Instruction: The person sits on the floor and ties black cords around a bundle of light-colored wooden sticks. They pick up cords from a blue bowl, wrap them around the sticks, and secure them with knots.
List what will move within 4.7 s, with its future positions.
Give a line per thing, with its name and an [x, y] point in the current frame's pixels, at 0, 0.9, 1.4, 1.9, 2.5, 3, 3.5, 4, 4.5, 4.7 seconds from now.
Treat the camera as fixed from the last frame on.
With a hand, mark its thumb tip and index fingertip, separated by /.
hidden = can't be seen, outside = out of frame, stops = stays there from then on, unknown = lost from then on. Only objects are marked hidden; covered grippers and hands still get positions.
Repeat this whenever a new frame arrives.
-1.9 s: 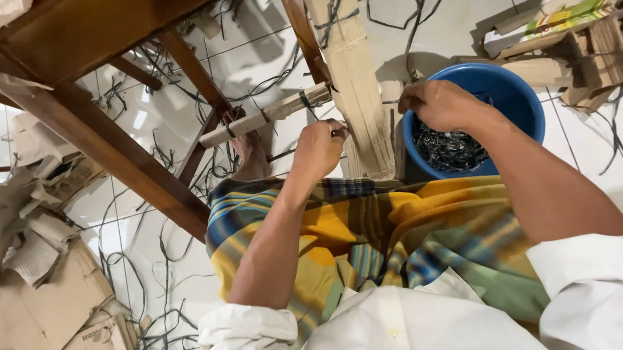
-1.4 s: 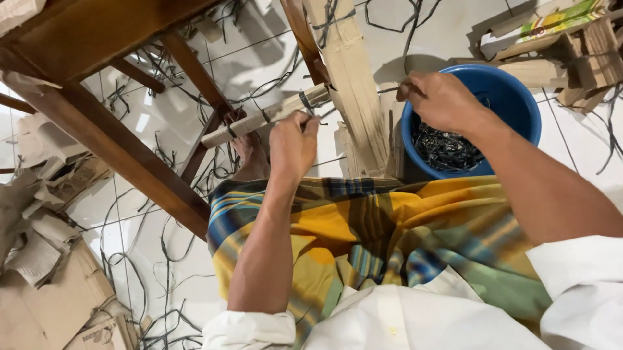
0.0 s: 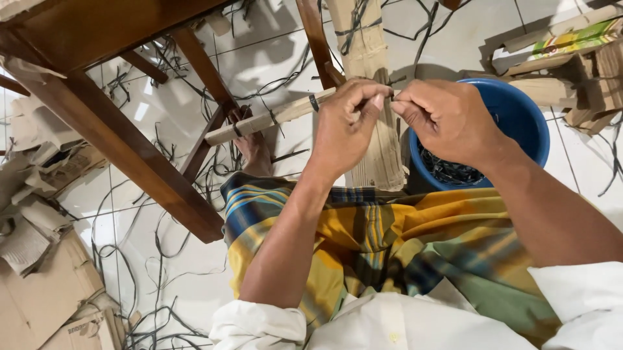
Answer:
black cord: [391, 94] [380, 89] [359, 80] [367, 97] [366, 87] [364, 90] [358, 94] [366, 88] [369, 90] [372, 88]
left hand: [378, 98]/[389, 90] [369, 90]/[364, 93] [359, 94]/[349, 71] [369, 114]/[363, 94] [349, 100]/[343, 119] [343, 93]/[352, 94] [340, 96]/[348, 88] [342, 90]/[348, 115] [361, 90]/[366, 93] [354, 86]/[363, 84]
right hand: [395, 97]/[407, 112] [400, 91]/[395, 88] [368, 95]/[367, 84] [379, 96]/[386, 100] [386, 84]/[407, 82] [347, 111]/[357, 131] [380, 85]/[376, 99] [394, 78]/[392, 96] [374, 95]/[382, 104] [382, 92]/[388, 101]

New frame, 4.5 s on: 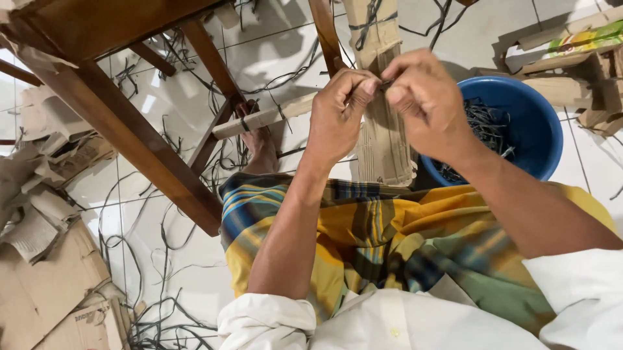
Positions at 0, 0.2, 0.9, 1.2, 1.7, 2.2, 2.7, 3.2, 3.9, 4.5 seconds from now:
black cord: [383, 84] [385, 82] [378, 80] [382, 82] [382, 80] [386, 79] [383, 80] [372, 74] [371, 77] [380, 78]
left hand: [374, 83]/[378, 87] [367, 79]/[376, 78] [382, 97]/[382, 96] [381, 95]/[377, 96] [390, 93]/[384, 92] [393, 101]/[389, 100] [380, 75]/[372, 69] [376, 74]/[363, 57] [370, 94]/[356, 56] [371, 87]/[372, 77]
right hand: [388, 89]/[395, 98] [397, 86]/[401, 96] [387, 81]/[378, 71] [389, 77]/[390, 78] [398, 82]/[393, 78] [397, 83]/[396, 81] [392, 84]/[392, 81] [392, 86]/[384, 86] [377, 82]/[382, 82] [395, 70]/[396, 72]

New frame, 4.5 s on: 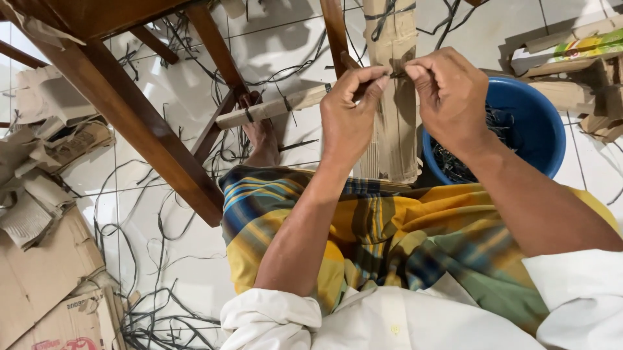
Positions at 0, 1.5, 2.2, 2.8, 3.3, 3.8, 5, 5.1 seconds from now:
black cord: [395, 74] [381, 77] [393, 80] [384, 70] [381, 66] [376, 72] stops
left hand: [386, 82]/[387, 72] [365, 71]/[363, 72] [377, 89]/[389, 77] [387, 85]/[385, 77] [382, 75]/[365, 64] [376, 90]/[361, 59] [377, 85]/[365, 82] [379, 85]/[372, 83]
right hand: [410, 66]/[411, 68] [372, 93]/[375, 105] [393, 87]/[400, 95] [394, 76]/[387, 66] [395, 82]/[393, 80] [376, 82]/[385, 78] [398, 80]/[392, 82] [400, 79]/[394, 82]

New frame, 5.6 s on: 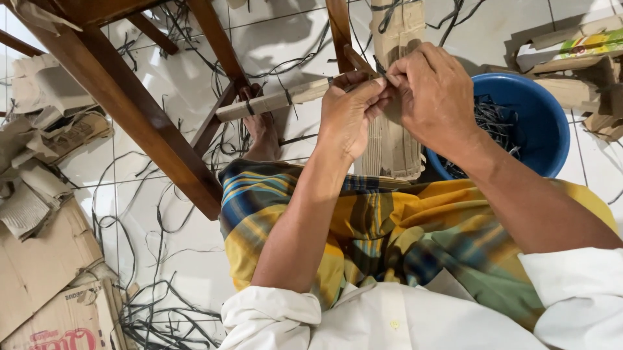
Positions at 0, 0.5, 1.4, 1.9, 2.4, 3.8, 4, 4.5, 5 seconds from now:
black cord: [383, 73] [383, 73] [397, 72] stops
black cord: hidden hidden hidden hidden hidden hidden [493, 119] [476, 117] [402, 128]
left hand: [386, 82]/[380, 79] [386, 86]/[375, 88] [357, 80]/[357, 81] [406, 119]/[378, 108] [421, 126]/[379, 114] [432, 126]/[390, 112] [427, 127]/[417, 139] [436, 157]/[406, 120] [353, 120]/[355, 132]
right hand: [409, 77]/[400, 78] [402, 70]/[405, 75] [450, 43]/[447, 35] [395, 133]/[405, 105] [386, 149]/[407, 117] [468, 153]/[473, 147] [499, 126]/[494, 129] [495, 121]/[482, 130] [461, 122]/[447, 130]

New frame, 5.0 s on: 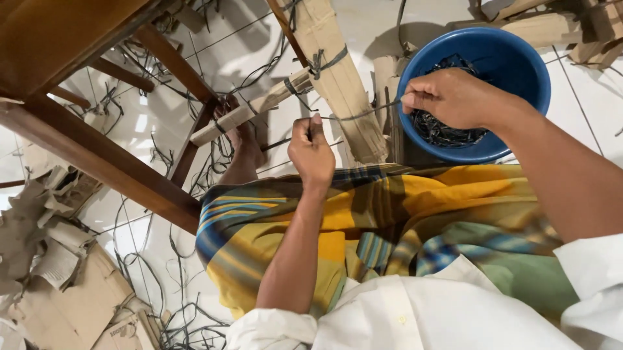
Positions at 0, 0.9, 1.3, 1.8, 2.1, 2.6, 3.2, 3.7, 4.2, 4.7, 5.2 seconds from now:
black cord: [360, 115] [362, 132] [364, 133] [378, 119] [364, 104] [344, 111] [349, 125] [351, 126] [356, 112] [333, 110] [357, 120]
left hand: [314, 117]/[319, 129] [336, 118]/[363, 111] [337, 116]/[344, 116] [371, 129]/[380, 109] [365, 119]/[372, 126] [348, 114]/[361, 123] [344, 105]/[359, 124] [367, 131]/[369, 135] [352, 111]/[353, 134] [328, 113]/[341, 128] [353, 128]/[349, 126]
right hand: [410, 96]/[403, 106] [362, 123]/[340, 105] [379, 108]/[377, 101] [387, 115]/[389, 128] [384, 96]/[375, 72] [368, 123]/[359, 111] [351, 138]/[356, 143] [354, 118]/[353, 121] [366, 120]/[365, 101] [355, 116]/[345, 114] [362, 123]/[364, 132]

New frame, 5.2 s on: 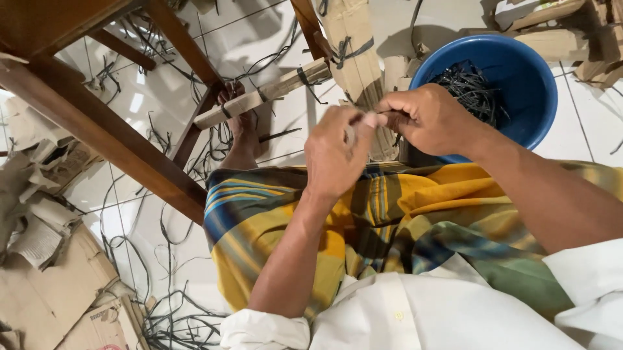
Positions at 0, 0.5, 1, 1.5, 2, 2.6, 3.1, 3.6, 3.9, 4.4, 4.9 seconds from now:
black cord: [374, 113] [362, 114] [370, 114] [372, 115] [353, 112] [380, 108] [375, 100] [356, 106] [353, 107] [343, 104] [357, 114]
left hand: [371, 120]/[366, 118] [375, 130]/[369, 132] [348, 131]/[354, 136] [336, 102]/[333, 113] [335, 90]/[341, 106] [355, 113]/[360, 114] [367, 113]/[364, 115] [364, 112]/[365, 114] [354, 108]/[349, 102] [346, 115]/[340, 98] [350, 128]/[334, 95]
right hand: [378, 116]/[379, 126] [377, 116]/[380, 123] [413, 89]/[414, 104] [400, 81]/[407, 113] [348, 125]/[361, 149] [419, 79]/[413, 98] [405, 58]/[406, 27] [373, 105]/[377, 112] [370, 115]/[375, 119] [358, 119]/[354, 117] [368, 112]/[373, 116]

